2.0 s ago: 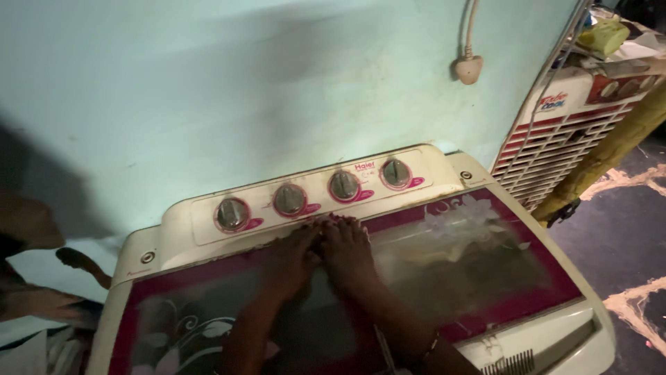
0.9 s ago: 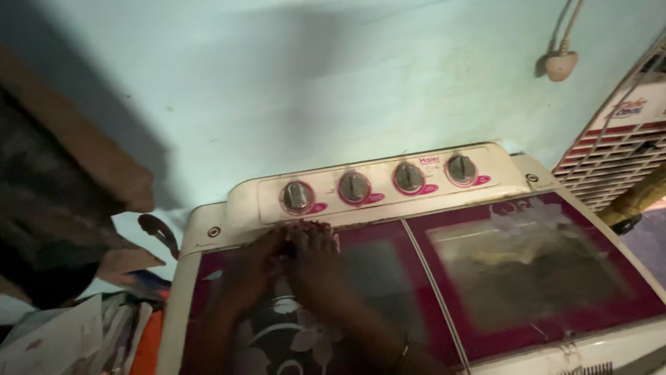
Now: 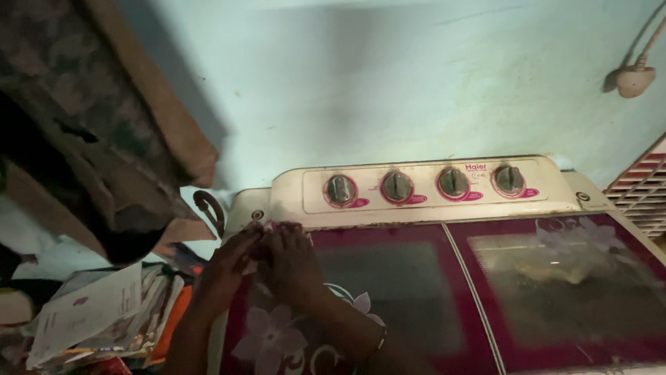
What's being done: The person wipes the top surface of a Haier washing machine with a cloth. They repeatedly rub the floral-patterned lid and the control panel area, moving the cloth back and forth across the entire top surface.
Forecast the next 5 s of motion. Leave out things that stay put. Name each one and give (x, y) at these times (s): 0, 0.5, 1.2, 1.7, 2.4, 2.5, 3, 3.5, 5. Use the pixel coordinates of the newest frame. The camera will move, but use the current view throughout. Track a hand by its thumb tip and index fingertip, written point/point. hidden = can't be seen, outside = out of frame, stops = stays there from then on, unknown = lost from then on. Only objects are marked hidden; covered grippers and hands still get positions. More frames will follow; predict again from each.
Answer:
pink and white patterned cloth: (266, 241) (257, 265) (258, 305) (262, 328) (330, 335) (339, 335) (402, 335) (400, 328) (297, 240)
left hand: (249, 256)/(261, 229) (239, 289)/(251, 261) (230, 332)/(244, 311) (246, 346)/(254, 315) (321, 353)/(323, 322) (334, 354)/(335, 323) (390, 357)/(391, 324) (389, 349)/(391, 315) (297, 264)/(295, 239)
right hand: (261, 267)/(268, 235) (256, 292)/(262, 257) (256, 347)/(255, 302) outside/(263, 341) outside/(334, 343) outside/(343, 342) outside/(413, 341) (402, 367)/(404, 335) (302, 266)/(302, 239)

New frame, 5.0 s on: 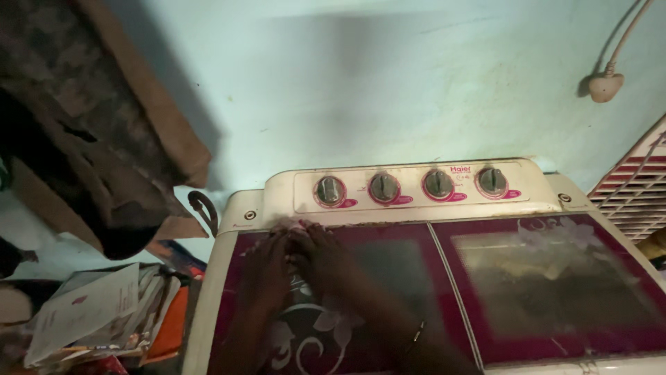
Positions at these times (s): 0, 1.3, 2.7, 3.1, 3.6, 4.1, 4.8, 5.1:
pink and white patterned cloth: (289, 235) (373, 228) (391, 273) (340, 278) (311, 295) (358, 311) (436, 311) (468, 313)
left hand: (288, 258)/(287, 234) (372, 249)/(364, 220) (378, 300)/(387, 266) (324, 312)/(335, 276) (308, 321)/(309, 282) (362, 336)/(356, 297) (437, 348)/(426, 305) (466, 357)/(455, 312)
right hand: (294, 260)/(294, 235) (378, 247)/(374, 224) (391, 301)/(396, 264) (330, 310)/(344, 267) (312, 333)/(314, 293) (364, 350)/(363, 317) (445, 349)/(443, 310) (477, 355)/(480, 315)

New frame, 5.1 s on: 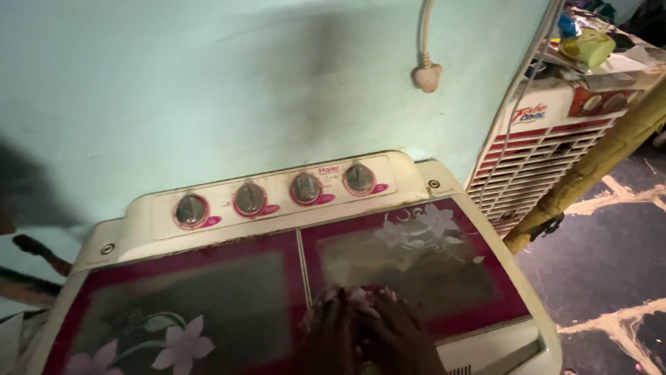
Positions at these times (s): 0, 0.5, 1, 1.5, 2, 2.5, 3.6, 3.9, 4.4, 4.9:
pink and white patterned cloth: (356, 303) (400, 297) (450, 290) (469, 257) (443, 213) (436, 205) (350, 222) (329, 225) (320, 243) (321, 265)
left hand: (358, 346)/(349, 303) (406, 323)/(394, 290) (456, 310)/(441, 280) (474, 296)/(464, 249) (440, 239)/(435, 205) (435, 229)/(429, 199) (354, 247)/(348, 213) (333, 248)/(327, 217) (318, 273)/(311, 238) (319, 300)/(309, 263)
right hand: (362, 344)/(361, 304) (413, 335)/(407, 300) (459, 328)/(456, 293) (476, 287)/(474, 251) (444, 232)/(441, 213) (430, 230)/(435, 201) (352, 240)/(358, 208) (335, 242)/(336, 217) (329, 262)/(325, 235) (325, 297)/(326, 257)

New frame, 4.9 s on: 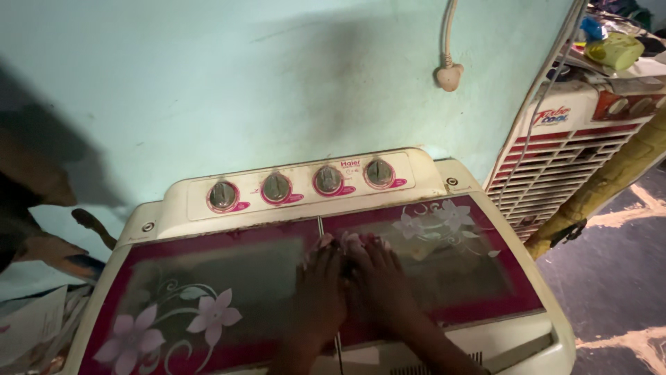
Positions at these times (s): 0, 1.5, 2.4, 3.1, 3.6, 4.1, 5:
pink and white patterned cloth: (348, 250) (433, 296) (489, 268) (466, 216) (445, 208) (413, 210) (341, 218)
left hand: (344, 283)/(336, 248) (432, 317)/(421, 291) (497, 320)/(480, 267) (466, 247)/(458, 212) (443, 239)/(439, 203) (413, 235)/(411, 203) (338, 245)/(335, 217)
right hand: (350, 280)/(352, 243) (435, 329)/(441, 294) (488, 307)/(499, 267) (464, 249)/(464, 229) (446, 224)/(449, 200) (404, 239)/(416, 205) (333, 244)/(346, 209)

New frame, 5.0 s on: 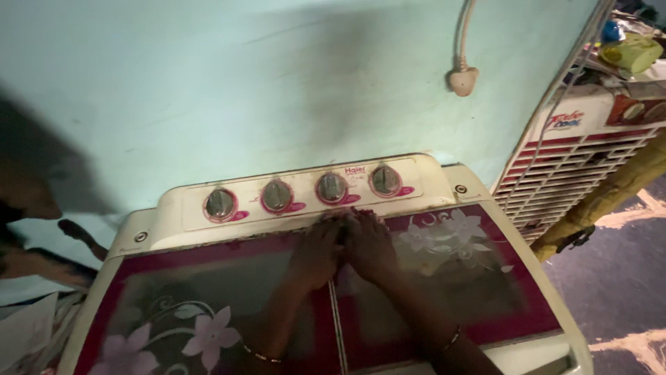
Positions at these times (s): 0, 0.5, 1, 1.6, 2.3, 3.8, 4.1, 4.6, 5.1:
pink and white patterned cloth: (343, 223) (339, 242) (341, 257) (343, 286) (376, 318) (286, 310) (255, 306) (208, 287) (186, 266)
left hand: (340, 251)/(338, 222) (339, 271)/(333, 236) (336, 297)/(333, 255) (345, 334)/(336, 282) (386, 347)/(376, 302) (291, 352)/(280, 310) (255, 352)/(247, 305) (205, 327)/(200, 288) (184, 295)/(180, 268)
right hand: (336, 250)/(349, 214) (347, 258)/(343, 233) (344, 280)/(345, 245) (348, 323)/(349, 290) (390, 350)/(389, 321) (288, 353)/(285, 308) (242, 359)/(248, 303) (213, 323)/(210, 287) (187, 292)/(187, 261)

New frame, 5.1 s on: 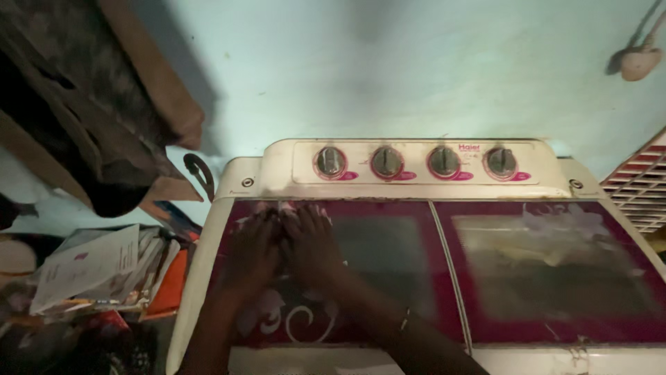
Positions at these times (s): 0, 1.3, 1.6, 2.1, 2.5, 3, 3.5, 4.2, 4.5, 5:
pink and white patterned cloth: (283, 218) (315, 204) (338, 204) (398, 207) (452, 208) (509, 206) (555, 205) (566, 202) (573, 194) (566, 171)
left hand: (278, 245)/(275, 218) (314, 230)/(304, 201) (340, 231)/(328, 202) (404, 235)/(391, 206) (463, 237)/(445, 200) (523, 243)/(498, 199) (546, 229)/(558, 198) (559, 235)/(561, 198) (571, 224)/(575, 188) (567, 195)/(568, 168)
right hand: (282, 242)/(285, 213) (327, 225)/(318, 200) (352, 224)/(344, 201) (413, 232)/(406, 223) (462, 230)/(453, 212) (512, 228)/(504, 211) (558, 221)/(553, 204) (563, 224)/(563, 197) (574, 210)/(570, 191) (568, 187)/(564, 170)

